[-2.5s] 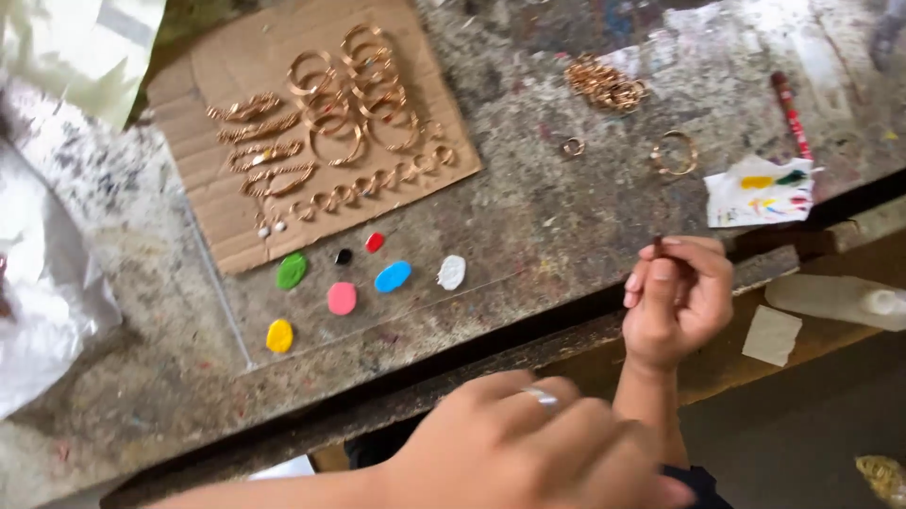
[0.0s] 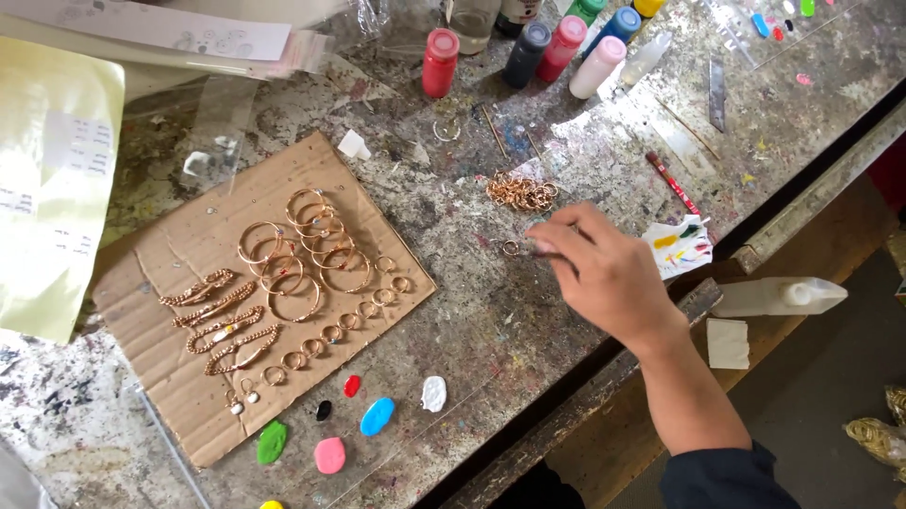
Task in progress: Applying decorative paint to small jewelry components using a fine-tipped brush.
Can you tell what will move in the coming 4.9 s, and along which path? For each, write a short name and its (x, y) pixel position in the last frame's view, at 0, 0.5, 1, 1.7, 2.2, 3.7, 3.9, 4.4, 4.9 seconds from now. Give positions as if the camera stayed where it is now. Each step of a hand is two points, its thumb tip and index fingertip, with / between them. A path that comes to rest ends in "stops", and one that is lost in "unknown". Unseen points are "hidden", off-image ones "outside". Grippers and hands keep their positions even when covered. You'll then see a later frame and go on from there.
small gold ring: (511, 247) (518, 292) outside outside outside outside outside stops
fine-tipped wooden brush: (549, 254) (506, 397) outside outside (457, 489) outside outside outside outside
right hand: (544, 244)/(532, 238) (522, 298)/(517, 295) outside (444, 501)/outside (422, 478)/(411, 468) outside outside outside outside

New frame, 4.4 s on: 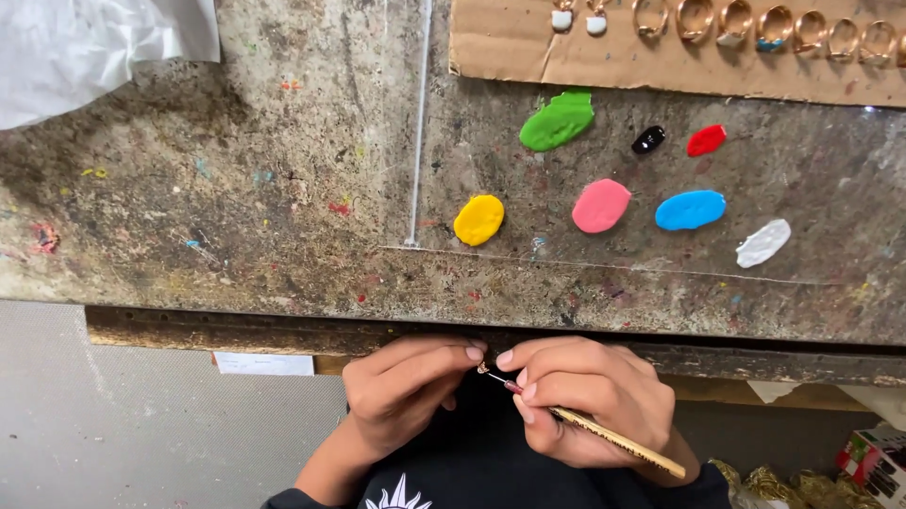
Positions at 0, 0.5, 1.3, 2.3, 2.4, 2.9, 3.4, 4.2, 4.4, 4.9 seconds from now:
right hand: (525, 394)/(528, 392) (545, 413)/(545, 401) (518, 393)/(521, 392) (512, 390)/(516, 390) (515, 390)/(515, 389) (515, 390)/(517, 390) (515, 393)/(518, 392) (518, 393)/(520, 390) (518, 399)/(519, 396) (514, 399)/(516, 394)

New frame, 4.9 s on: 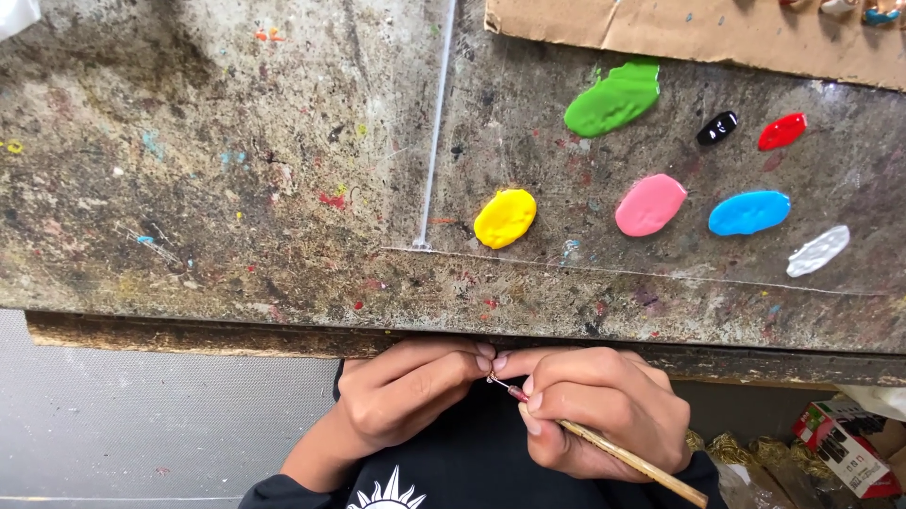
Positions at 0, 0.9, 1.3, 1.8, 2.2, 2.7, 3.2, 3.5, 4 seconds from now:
fine-tipped wooden brush: (604, 444) (748, 483) (848, 444) outside outside (879, 296) (856, 289) (736, 361) (609, 437)
left hand: (472, 375)/(480, 362) (477, 382)/(482, 371) (482, 389)/(482, 377) (488, 389)/(481, 380) (499, 380)/(486, 372) (499, 369)/(486, 371) (494, 375)/(481, 372) (489, 370)/(483, 367) (485, 374)/(480, 361)
right hand: (534, 418)/(533, 408) (683, 437)/(700, 435) (783, 374)/(818, 380) (878, 352)/(887, 353) (890, 312)/(905, 326) (802, 221)/(843, 234) (785, 224)/(805, 228) outside/(667, 441) (542, 405)/(548, 394)

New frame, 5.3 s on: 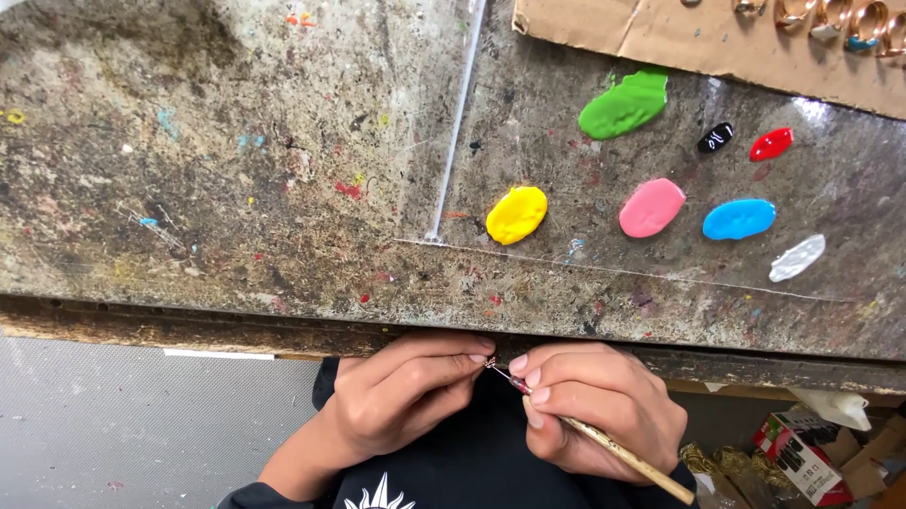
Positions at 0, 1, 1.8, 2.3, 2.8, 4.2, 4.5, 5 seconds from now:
right hand: (533, 402)/(538, 394) (535, 398)/(541, 388) (530, 403)/(537, 393) (526, 407)/(532, 396) (526, 406)/(534, 396) (536, 422)/(541, 403) stops

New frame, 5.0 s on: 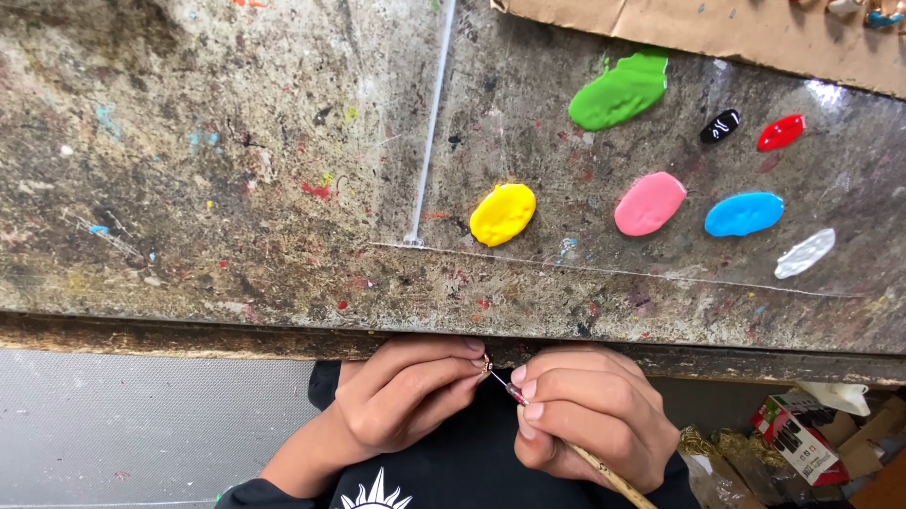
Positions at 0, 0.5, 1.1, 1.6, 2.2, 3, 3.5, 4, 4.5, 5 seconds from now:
fine-tipped wooden brush: (578, 448) (581, 455) (740, 492) (843, 380) (819, 296) (633, 465) (606, 444) (600, 443) stops
right hand: (526, 425)/(531, 405) (530, 433)/(543, 416) (676, 442)/(685, 438) (779, 305)/(829, 345) (751, 232)/(799, 264) (566, 429)/(575, 428) (539, 406)/(546, 398) stops

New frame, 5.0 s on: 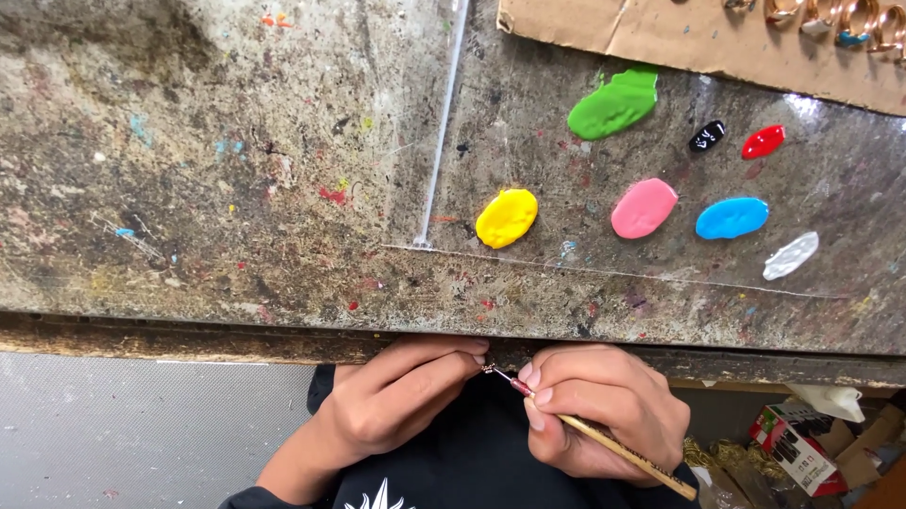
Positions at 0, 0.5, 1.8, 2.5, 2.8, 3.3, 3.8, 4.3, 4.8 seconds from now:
fine-tipped wooden brush: (596, 434) (595, 434) (597, 436) (605, 440) (611, 441) (601, 437) (601, 437) (614, 448) (581, 420)
right hand: (534, 400)/(542, 395) (535, 398)/(543, 393) (537, 401)/(545, 393) (548, 410)/(558, 401) (550, 413)/(560, 399) (540, 400)/(546, 395) (540, 403)/(547, 395) (561, 417)/(571, 403) (549, 373)/(516, 402)

